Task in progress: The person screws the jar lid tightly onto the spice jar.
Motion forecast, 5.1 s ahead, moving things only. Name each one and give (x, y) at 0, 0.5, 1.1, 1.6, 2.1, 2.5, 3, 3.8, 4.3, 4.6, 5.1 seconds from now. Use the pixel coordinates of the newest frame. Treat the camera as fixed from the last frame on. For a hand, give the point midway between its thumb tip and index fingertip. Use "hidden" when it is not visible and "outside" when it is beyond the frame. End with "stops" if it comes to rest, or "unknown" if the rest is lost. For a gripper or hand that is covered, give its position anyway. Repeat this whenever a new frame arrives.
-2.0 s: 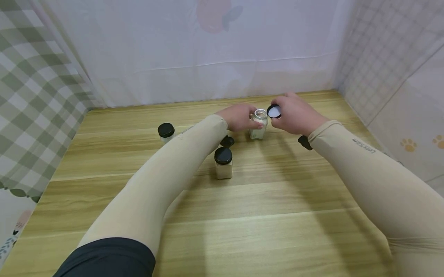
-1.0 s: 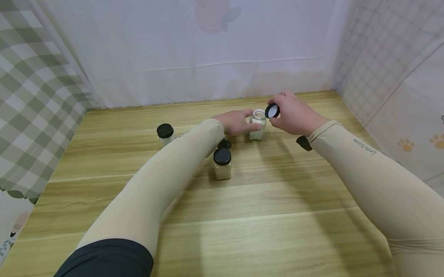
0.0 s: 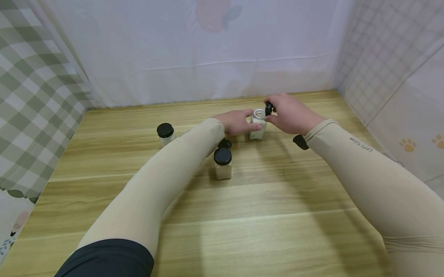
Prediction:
black jar lid: (269, 109) (264, 111) (261, 113) stops
right hand: (271, 111) (267, 115) (263, 116) (262, 118) (262, 118) (262, 118) (261, 118) (261, 118) stops

